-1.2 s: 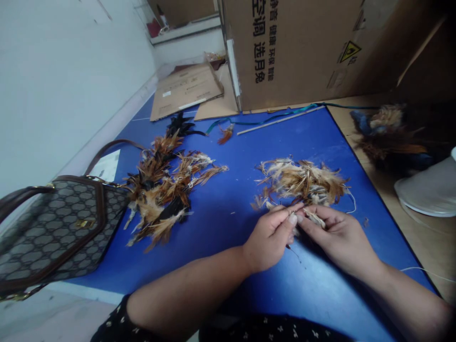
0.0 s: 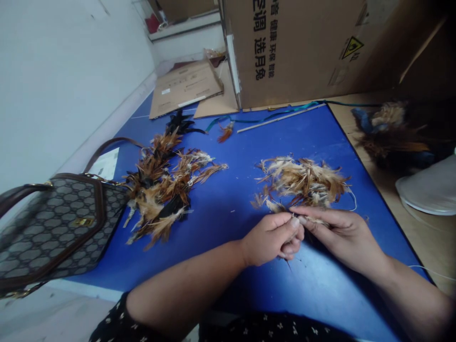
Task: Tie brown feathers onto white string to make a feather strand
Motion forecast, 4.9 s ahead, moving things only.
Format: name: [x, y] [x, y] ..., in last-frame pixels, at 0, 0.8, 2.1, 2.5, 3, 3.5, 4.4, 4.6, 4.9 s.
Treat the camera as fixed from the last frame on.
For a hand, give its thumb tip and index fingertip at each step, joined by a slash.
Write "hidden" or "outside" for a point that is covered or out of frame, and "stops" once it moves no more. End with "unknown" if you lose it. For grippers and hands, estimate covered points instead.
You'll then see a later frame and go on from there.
small bundle of brown feathers: [297, 222] [300, 225] [290, 210] [291, 209] [290, 211] [287, 209] [282, 208] [283, 209] [285, 210]
white string: [303, 219] [307, 219] [298, 207] [303, 215] [303, 214] [299, 212] [316, 198] [321, 193] [303, 205]
left hand: [305, 219]/[298, 237] [308, 224]/[297, 235] [289, 204]/[290, 213] [294, 207]/[295, 215] [297, 212]/[298, 214] [287, 205]/[282, 215] [278, 199]/[270, 212] [283, 202]/[276, 214] [288, 206]/[281, 217]
right hand: [301, 219]/[290, 212] [305, 219]/[298, 220] [303, 211]/[302, 222] [296, 217]/[300, 228] [297, 217]/[298, 227] [301, 213]/[303, 228] [332, 197]/[328, 206] unknown

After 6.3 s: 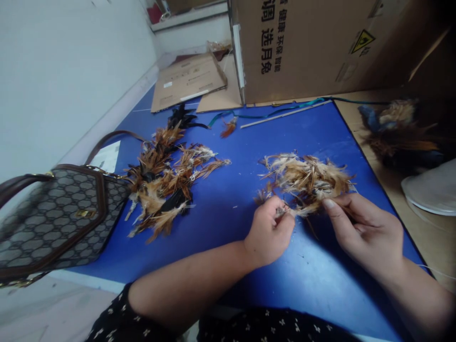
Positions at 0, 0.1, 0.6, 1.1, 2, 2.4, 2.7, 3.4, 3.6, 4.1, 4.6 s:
white string: [317, 202] [318, 203] [326, 197] [319, 203] [304, 207] [303, 208] [302, 207] [302, 210] [302, 209] [305, 212] [305, 215]
left hand: [296, 213]/[286, 220] [297, 216]/[288, 222] [298, 218]/[287, 222] [299, 211]/[290, 219] [296, 207]/[288, 215] [297, 205]/[295, 208] [295, 201]/[303, 205] [296, 205]/[301, 212] [298, 207]/[302, 218] [308, 214]/[301, 231] [307, 211]/[300, 228]
right hand: [323, 206]/[328, 215] [325, 205]/[327, 213] [337, 199]/[337, 201] [325, 206]/[324, 209] unknown

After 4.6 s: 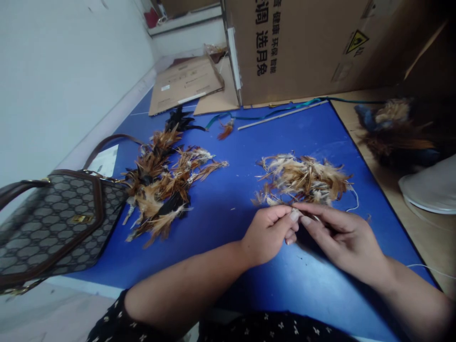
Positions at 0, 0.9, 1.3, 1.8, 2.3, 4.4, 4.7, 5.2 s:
small bundle of brown feathers: [295, 217] [297, 215] [298, 217] [293, 216] [299, 220] [282, 225] [282, 225] [283, 228]
white string: [302, 216] [302, 214] [305, 214] [301, 213] [304, 217] [291, 222] stops
left hand: [304, 212]/[297, 229] [302, 213]/[307, 226] [303, 214]/[312, 221] [299, 211]/[303, 224] [309, 217]/[298, 233] unknown
right hand: [305, 222]/[294, 205] [303, 216]/[297, 187] [302, 215]/[289, 192] [309, 216]/[298, 199] [311, 221]/[294, 207] [291, 224]/[293, 233] [288, 227]/[291, 235] [295, 225]/[289, 221]

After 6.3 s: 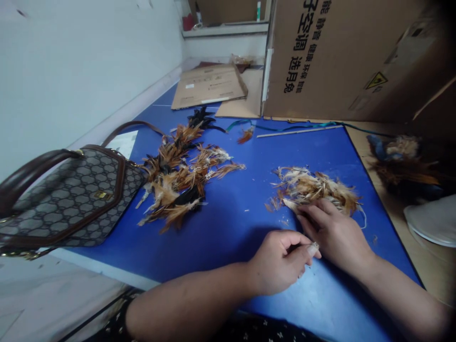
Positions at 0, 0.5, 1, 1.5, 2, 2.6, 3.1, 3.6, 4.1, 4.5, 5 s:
small bundle of brown feathers: [311, 250] [286, 226] [289, 225] [301, 229] [299, 227] [301, 231] [297, 231] [296, 231] [295, 232] stops
white string: [316, 246] [292, 215] [295, 216] [305, 220] [303, 218] [305, 223] [300, 225] [299, 223] [297, 224] [298, 223] [302, 222]
tan feather tuft: [293, 206] [310, 204] [301, 221] [310, 235] [308, 235] [313, 240] hidden hidden hidden hidden hidden
left hand: [324, 247]/[319, 260] [292, 213]/[296, 223] [293, 214]/[299, 221] [303, 225]/[304, 234] [301, 222]/[302, 232] [307, 228]/[307, 240] [298, 219]/[301, 227] [301, 221]/[302, 226] [299, 220]/[298, 230] stops
right hand: [303, 215]/[300, 213] [316, 209]/[316, 215] [308, 223]/[304, 229] [306, 225]/[304, 233] [304, 227]/[297, 224] [306, 227]/[302, 235] [300, 232]/[293, 236] [299, 229]/[301, 241] [296, 231]/[296, 242] unknown

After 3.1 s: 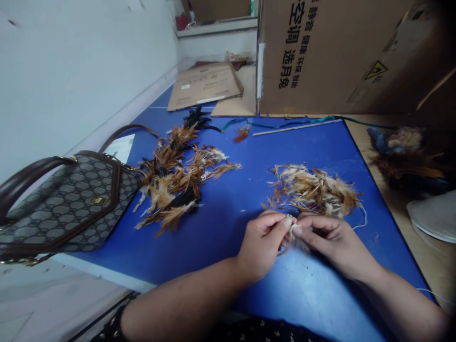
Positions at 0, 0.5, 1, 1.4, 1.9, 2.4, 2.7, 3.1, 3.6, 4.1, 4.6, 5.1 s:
small bundle of brown feathers: [292, 231] [292, 231] [291, 232] [291, 233] [288, 235] [287, 231] [295, 237] [292, 236] [281, 224] [279, 222] [287, 226] [286, 224]
white string: [295, 225] [295, 223] [293, 224] [293, 223] [297, 221] [294, 224] [301, 234] [299, 228] [298, 218] [301, 225] [296, 223] [293, 223]
left hand: [293, 219]/[297, 227] [296, 221]/[298, 225] [293, 220]/[294, 230] [296, 221]/[298, 228] [295, 219]/[297, 230] [296, 221]/[292, 236] [306, 233]/[299, 249] [303, 227]/[294, 244] [286, 212]/[289, 223] [284, 210]/[287, 220] [293, 218]/[297, 227] [290, 217]/[291, 232]
right hand: [295, 232]/[289, 236] [294, 230]/[297, 241] [291, 231]/[292, 243] unknown

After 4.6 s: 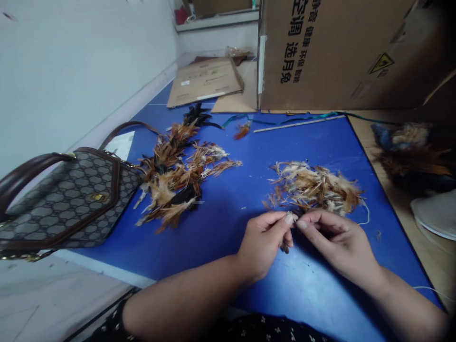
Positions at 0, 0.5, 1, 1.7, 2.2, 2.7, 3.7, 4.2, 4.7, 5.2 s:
small bundle of brown feathers: [289, 223] [287, 221] [277, 217] [281, 222] [286, 232] [286, 226] [290, 226] [266, 215] [285, 228] [293, 226]
white string: [297, 220] [295, 220] [293, 206] [293, 219] [296, 223] [296, 223] [301, 220] [300, 216] [299, 224] [300, 224]
left hand: [294, 215]/[298, 225] [291, 215]/[293, 229] [281, 207]/[284, 216] [287, 208]/[288, 214] [294, 217]/[292, 230] [295, 216]/[290, 230] [300, 220]/[295, 231] [270, 196]/[274, 206] [292, 211]/[294, 224] [303, 221]/[297, 234]
right hand: [299, 225]/[299, 229] [298, 223]/[303, 229] [303, 207]/[301, 208] [297, 223]/[297, 227] [298, 223]/[295, 226] [300, 224]/[299, 228] [307, 216]/[306, 219] [317, 215]/[316, 216] [308, 222]/[306, 226] [302, 222]/[301, 225]

